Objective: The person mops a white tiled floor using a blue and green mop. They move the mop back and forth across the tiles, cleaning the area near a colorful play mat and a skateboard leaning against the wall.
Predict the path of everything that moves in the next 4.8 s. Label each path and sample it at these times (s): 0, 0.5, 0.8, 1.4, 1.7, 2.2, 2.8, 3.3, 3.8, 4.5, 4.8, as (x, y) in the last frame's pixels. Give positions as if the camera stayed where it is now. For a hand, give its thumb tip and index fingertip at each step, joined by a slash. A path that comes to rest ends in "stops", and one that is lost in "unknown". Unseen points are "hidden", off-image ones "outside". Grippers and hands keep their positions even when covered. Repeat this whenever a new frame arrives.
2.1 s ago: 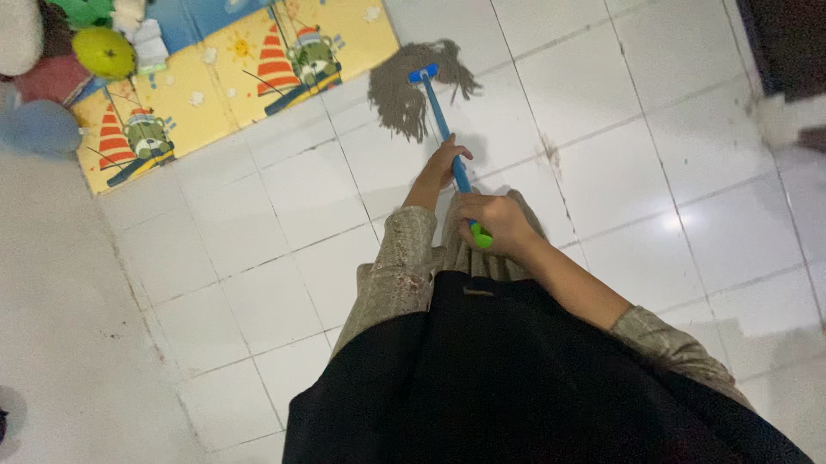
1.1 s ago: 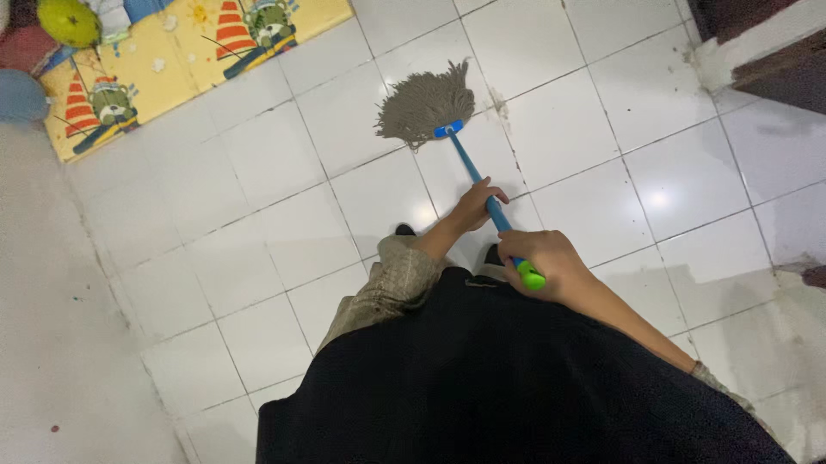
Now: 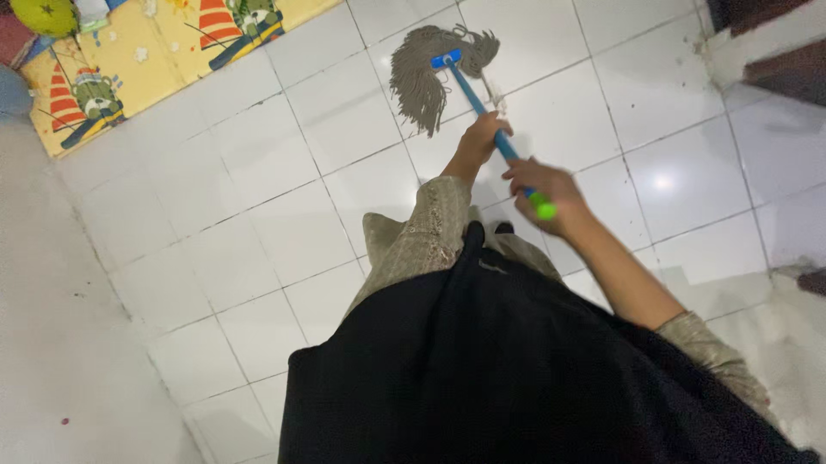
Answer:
blue-handled string mop: (470, 94) (445, 62) (447, 43) (460, 31) (476, 52) (498, 112) (524, 139) (515, 107) (518, 57) (494, 33) (504, 34)
left hand: (497, 138)/(505, 136) (466, 105)/(475, 102) (472, 95)/(469, 76) (477, 70)/(480, 68) (507, 114)/(506, 101) (536, 154)/(528, 149) (543, 183)/(538, 182) (511, 158)/(526, 158) (537, 110)/(540, 95) (500, 74)/(505, 81) (521, 78)/(518, 78)
right hand: (521, 191)/(519, 195) (471, 172)/(474, 165) (483, 132)/(486, 126) (506, 140)/(498, 130) (536, 154)/(526, 146) (572, 217)/(567, 206) (567, 251)/(575, 249) (517, 221)/(527, 220) (570, 152)/(565, 146) (533, 148)/(538, 142) (553, 148)/(559, 138)

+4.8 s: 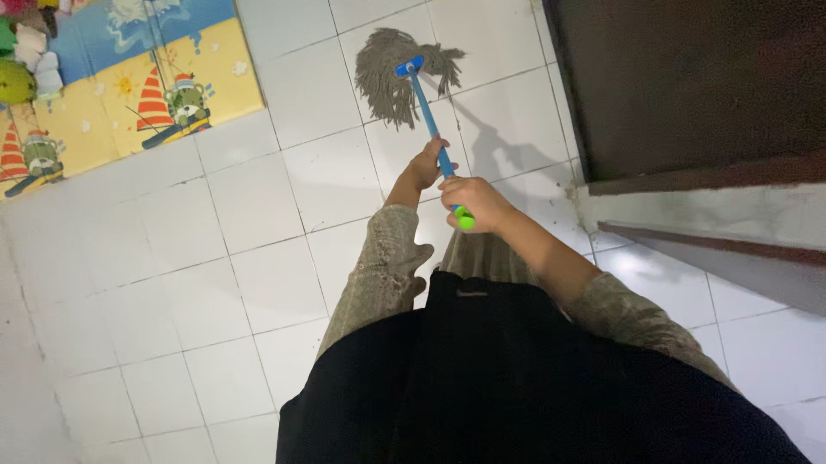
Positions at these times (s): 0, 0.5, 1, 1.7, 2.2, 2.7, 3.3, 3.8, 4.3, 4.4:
blue-handled string mop: (423, 104) (449, 133) (481, 192) (497, 212) (483, 144) (460, 145) (466, 129) (492, 187) (504, 285) (504, 301)
left hand: (447, 141)/(448, 139) (478, 183)/(475, 170) (502, 225)/(491, 221) (516, 256)/(512, 256) (505, 184)/(501, 173) (491, 193)/(481, 182) (498, 193)/(493, 169) (523, 243)/(518, 226) (540, 309)/(526, 306) (536, 320)/(524, 319)
right hand: (452, 218)/(457, 210) (470, 246)/(477, 239) (485, 304)/(494, 299) (509, 340)/(527, 341) (494, 239)/(503, 238) (462, 250)/(468, 247) (491, 255)/(493, 248) (521, 323)/(524, 314) (540, 422)/(544, 418) (534, 447)/(540, 441)

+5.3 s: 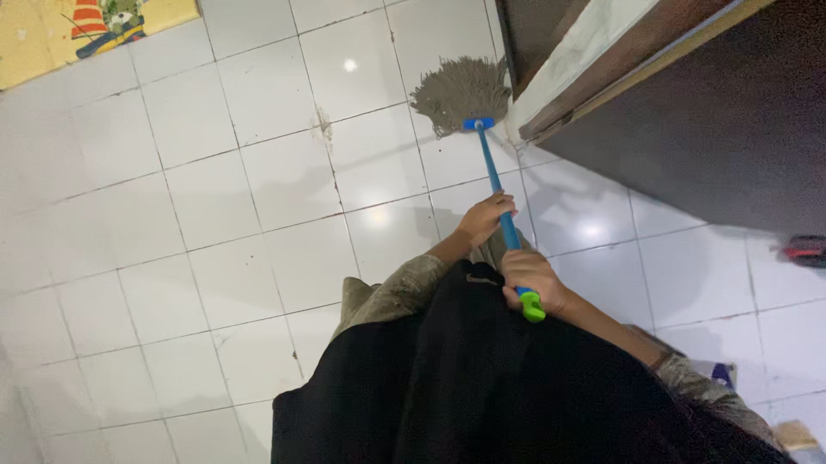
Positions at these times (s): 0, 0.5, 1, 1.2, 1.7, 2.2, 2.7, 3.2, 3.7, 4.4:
blue-handled string mop: (488, 159) (514, 109) (528, 58) (528, 53) (528, 51) (487, 133) (444, 214) (443, 220) (447, 148) (437, 119)
left hand: (512, 215)/(514, 210) (530, 158)/(535, 151) (529, 113)/(533, 108) (522, 116)/(531, 106) (535, 114)/(531, 102) (517, 179)/(504, 176) (490, 239)/(476, 241) (484, 267)/(485, 263) (477, 196)/(476, 191) (471, 167)/(464, 158)
right hand: (504, 284)/(518, 288) (538, 195)/(545, 198) (560, 141)/(562, 136) (556, 150)/(561, 145) (556, 144)/(561, 141) (537, 230)/(543, 225) (504, 319)/(509, 309) (481, 335)/(494, 339) (474, 256)/(485, 255) (472, 218)/(474, 212)

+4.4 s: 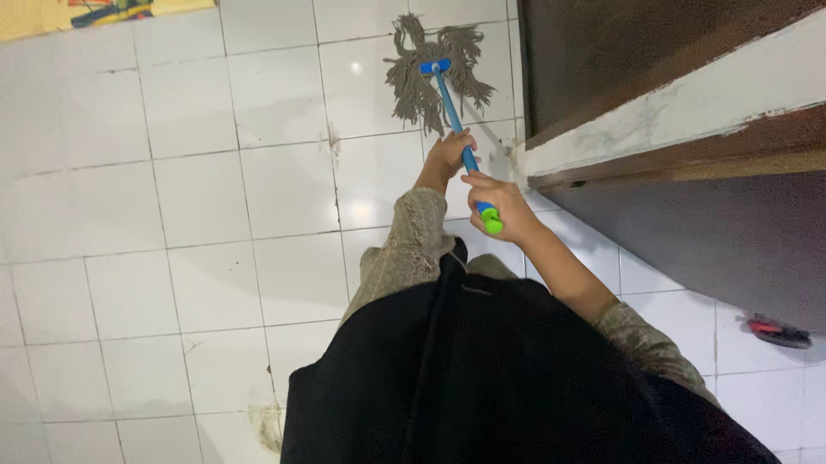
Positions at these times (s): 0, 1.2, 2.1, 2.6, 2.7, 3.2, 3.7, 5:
blue-handled string mop: (448, 103) (429, 210) (432, 216) (415, 143) (409, 133) (391, 106) (403, 103) (399, 224)
left hand: (476, 159)/(469, 149) (481, 243)/(472, 233) (462, 255)/(477, 248) (442, 192)/(454, 189) (437, 175)/(447, 173) (422, 150)/(427, 145) (441, 155)/(432, 152) (444, 256)/(436, 250)
right hand: (476, 215)/(479, 209) (479, 316)/(478, 299) (452, 337)/(455, 327) (436, 262)/(428, 250) (432, 247)/(426, 231) (418, 217)/(418, 203) (434, 224)/(433, 211) (448, 352)/(451, 334)

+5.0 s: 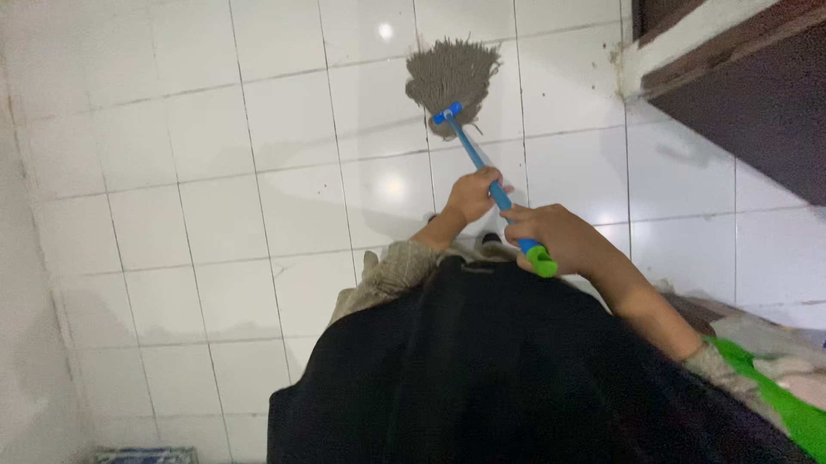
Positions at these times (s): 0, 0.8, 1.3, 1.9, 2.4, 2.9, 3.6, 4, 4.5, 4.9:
blue-handled string mop: (466, 144) (453, 114) (474, 96) (449, 56) (439, 16) (437, 31) (445, 114) (442, 150) (437, 154) (430, 115)
left hand: (505, 185)/(497, 180) (476, 157)/(483, 155) (509, 136)/(509, 138) (482, 124)/(481, 107) (468, 83)/(461, 65) (471, 97)/(459, 79) (466, 163)/(473, 152) (474, 203)/(478, 192) (469, 203)/(476, 195) (458, 164)/(465, 159)
right hand: (525, 264)/(528, 245) (503, 223)/(504, 212) (549, 196)/(550, 187) (501, 167)/(501, 159) (457, 109)/(460, 100) (468, 138)/(469, 126) (483, 213)/(484, 201) (486, 261)/(491, 252) (489, 269)/(489, 261) (490, 222)/(493, 217)

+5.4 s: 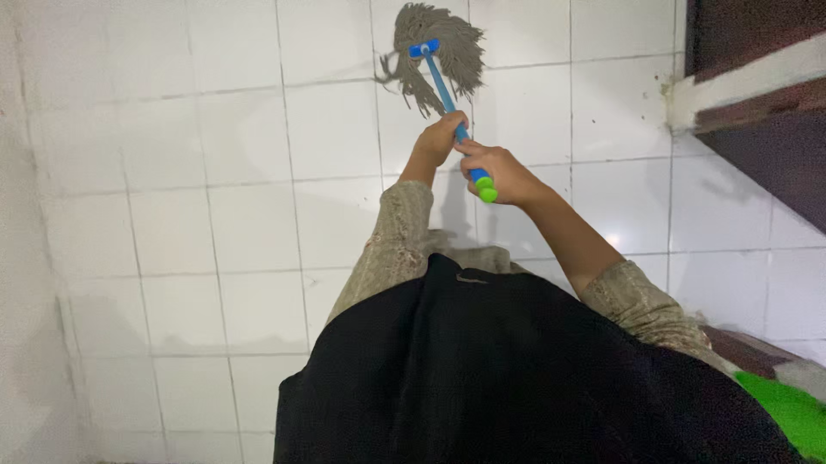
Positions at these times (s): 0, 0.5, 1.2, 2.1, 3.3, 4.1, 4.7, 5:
blue-handled string mop: (441, 89) (438, 68) (443, 66) (437, 148) (436, 126) (426, 93) (396, 101) (398, 130)
left hand: (457, 132)/(462, 128) (455, 119)/(458, 113) (463, 129)/(459, 113) (454, 198)/(464, 187) (460, 178)/(470, 169) (454, 149)/(453, 139) (424, 156)/(427, 146) (428, 177)/(430, 166)
right hand: (474, 187)/(474, 179) (462, 171)/(464, 165) (462, 181)/(464, 169) (462, 262)/(469, 258) (487, 239)/(491, 231) (471, 202)/(471, 195) (431, 214)/(427, 207) (427, 227)/(427, 223)

